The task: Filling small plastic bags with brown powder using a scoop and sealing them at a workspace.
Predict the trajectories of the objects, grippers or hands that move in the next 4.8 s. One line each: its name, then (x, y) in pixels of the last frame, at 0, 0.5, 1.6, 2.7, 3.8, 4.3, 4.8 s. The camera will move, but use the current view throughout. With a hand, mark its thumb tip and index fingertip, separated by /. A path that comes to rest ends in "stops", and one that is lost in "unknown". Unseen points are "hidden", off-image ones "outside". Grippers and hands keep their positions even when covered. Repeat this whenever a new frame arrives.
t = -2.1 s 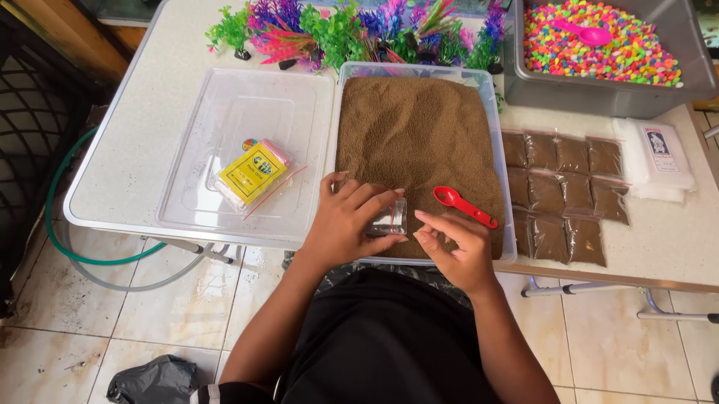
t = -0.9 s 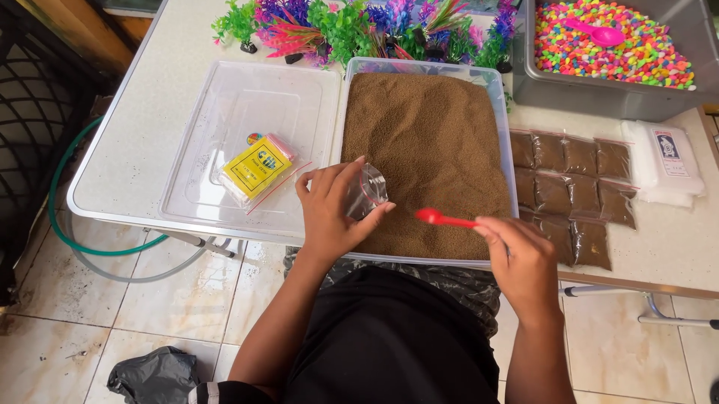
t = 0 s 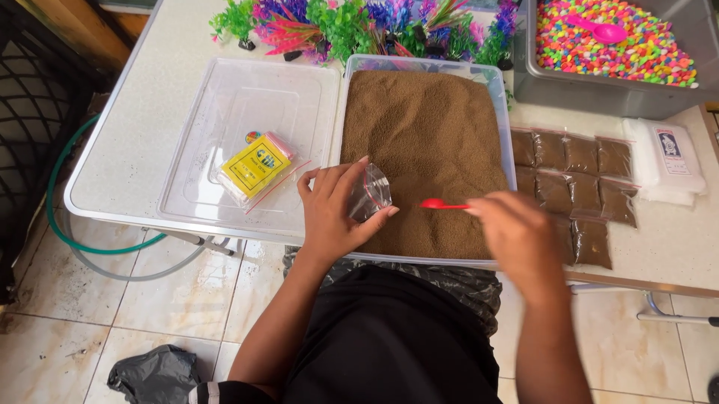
red plastic measuring scoop: (449, 205) (507, 250) (495, 244) (464, 197) (445, 201) (395, 206) (374, 215)
small clear zip bag: (371, 193) (372, 193) (372, 193) (381, 208) (384, 213) (383, 214) (373, 217)
left hand: (397, 209)/(366, 158) (398, 211)/(370, 161) (398, 211)/(369, 160) (406, 229)/(391, 178) (402, 234)/(394, 189) (404, 236)/(394, 188) (400, 230)/(393, 190)
right hand: (477, 208)/(467, 207) (553, 248)/(529, 252) (514, 228)/(518, 239) (495, 190)/(488, 185) (485, 191)/(487, 185) (417, 199)/(417, 193) (395, 216)/(379, 210)

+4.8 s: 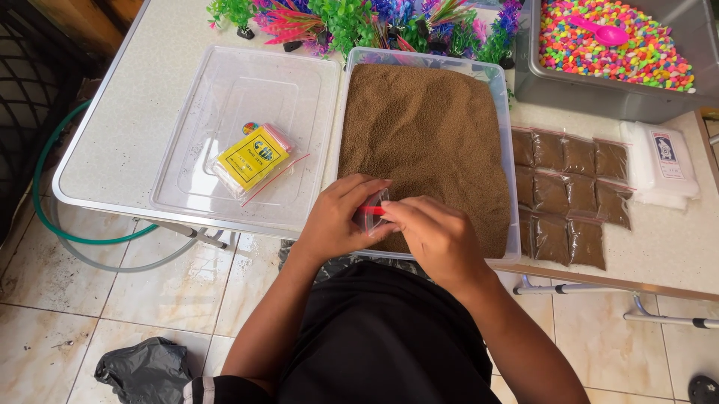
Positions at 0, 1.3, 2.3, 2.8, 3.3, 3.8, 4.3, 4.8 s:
red plastic measuring scoop: (374, 210) (426, 204) (443, 189) (449, 191) (426, 206) (389, 205) (372, 207) (385, 207)
left hand: (398, 226)/(393, 185) (396, 258)/(386, 191) (400, 264)/(393, 190) (400, 259)/(391, 188) (402, 255)/(388, 189) (404, 255)/(388, 191) (402, 246)/(386, 191) (395, 243)/(384, 187)
right hand: (395, 212)/(379, 206) (465, 205)/(466, 199) (471, 185)/(472, 181) (485, 186)/(487, 182) (467, 198)/(467, 194) (407, 200)/(408, 195) (385, 214)/(378, 206) (414, 214)/(399, 206)

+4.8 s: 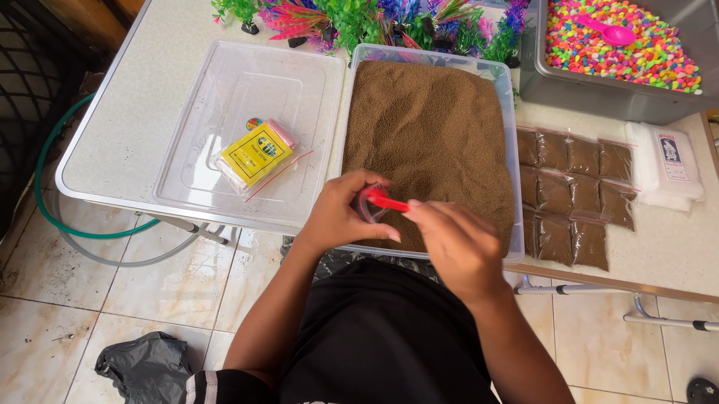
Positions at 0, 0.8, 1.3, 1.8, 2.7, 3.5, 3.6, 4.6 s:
red plastic measuring scoop: (391, 203) (469, 197) (479, 204) (463, 205) (417, 207) (376, 206) (377, 206) (516, 228)
small clear zip bag: (371, 205) (344, 191) (363, 199) (374, 205) (378, 209) stops
left hand: (400, 239)/(389, 183) (341, 212)/(367, 170) (386, 234)/(383, 185) (396, 245)/(390, 193) (404, 251)/(398, 193) stops
right hand: (420, 210)/(405, 202) (498, 197)/(499, 188) (514, 204)/(510, 197) (494, 203)/(497, 198) (452, 197)/(456, 191) (392, 212)/(378, 203) (394, 212)/(377, 202) (546, 229)/(555, 222)

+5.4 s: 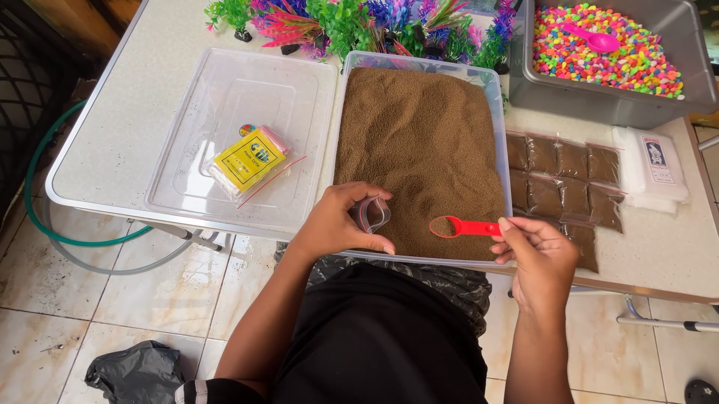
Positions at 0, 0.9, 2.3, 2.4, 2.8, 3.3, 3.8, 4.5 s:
red plastic measuring scoop: (465, 228) (395, 210) (470, 217) (473, 219) (449, 222) (446, 224) (453, 221) (392, 212)
small clear zip bag: (372, 214) (370, 216) (356, 206) (361, 207) (366, 214) (356, 213) (365, 217) (364, 217)
left hand: (396, 253)/(390, 197) (399, 256)/(393, 198) (381, 235)/(376, 195) (384, 241)/(379, 196) (391, 257)/(386, 197) (384, 251)/(378, 203) (385, 266)/(386, 200) (391, 260)/(388, 199)
right hand: (502, 221)/(509, 220) (419, 205)/(426, 201) (498, 218)/(507, 213) (499, 219)/(507, 213) (475, 222)/(480, 217) (479, 217)/(485, 215) (496, 215)/(498, 211) (416, 210)/(424, 202)

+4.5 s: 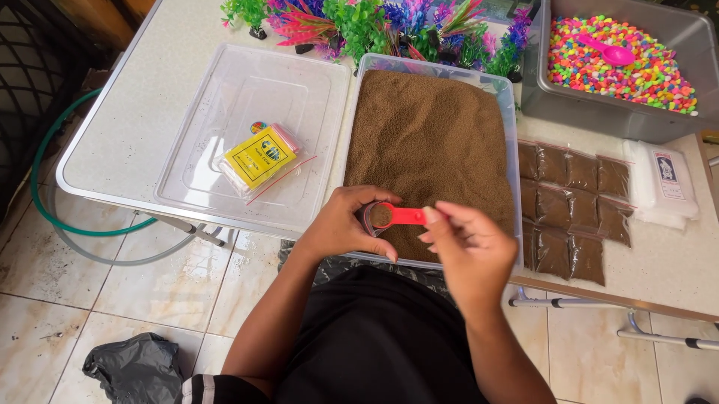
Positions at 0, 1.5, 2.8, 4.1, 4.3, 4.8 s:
red plastic measuring scoop: (403, 215) (463, 214) (441, 220) (424, 208) (417, 208) (399, 213)
small clear zip bag: (375, 219) (347, 201) (372, 207) (378, 213) stops
left hand: (401, 263)/(400, 202) (323, 203)/(363, 159) (387, 251)/(390, 186) (404, 259)/(398, 194) stops
right hand: (428, 214)/(437, 206) (489, 213)/(498, 207) (467, 214)/(471, 209) (467, 196)/(471, 191) (456, 197)/(463, 192) (418, 214)/(429, 205)

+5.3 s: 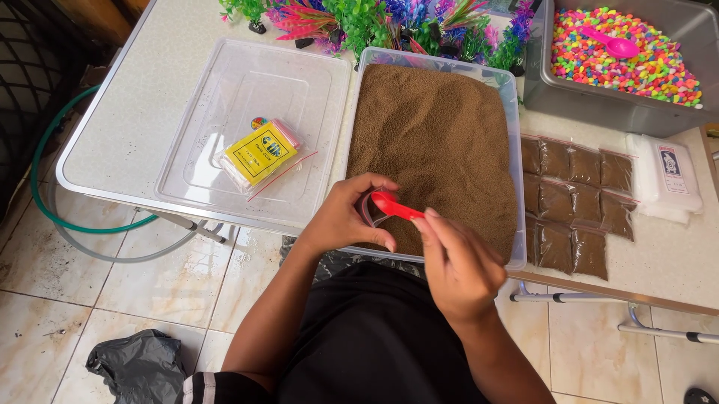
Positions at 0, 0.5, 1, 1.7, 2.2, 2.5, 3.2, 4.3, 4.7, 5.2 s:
red plastic measuring scoop: (400, 209) (460, 196) (481, 199) (454, 204) (440, 203) (425, 205) (403, 213) (427, 205) (460, 206) (438, 213)
small clear zip bag: (372, 209) (358, 197) (377, 208) (381, 213) (384, 211) (382, 213) (381, 217) (383, 209) (378, 204) (377, 205)
left hand: (397, 254)/(396, 189) (373, 217)/(381, 173) (396, 259)/(398, 183) (403, 255)/(398, 202) (408, 257)/(399, 198) (411, 252)/(399, 198) (404, 267)/(402, 197) (406, 240)/(405, 193) (398, 226)/(397, 191) (399, 231)/(395, 185)
right hand: (418, 217)/(424, 214) (496, 205)/(507, 199) (505, 197)/(510, 195) (489, 195)/(494, 192) (483, 192)/(490, 188) (463, 194)/(471, 189) (430, 211)/(438, 201) (462, 212)/(472, 206) (487, 202)/(495, 197) (465, 204)/(471, 201)

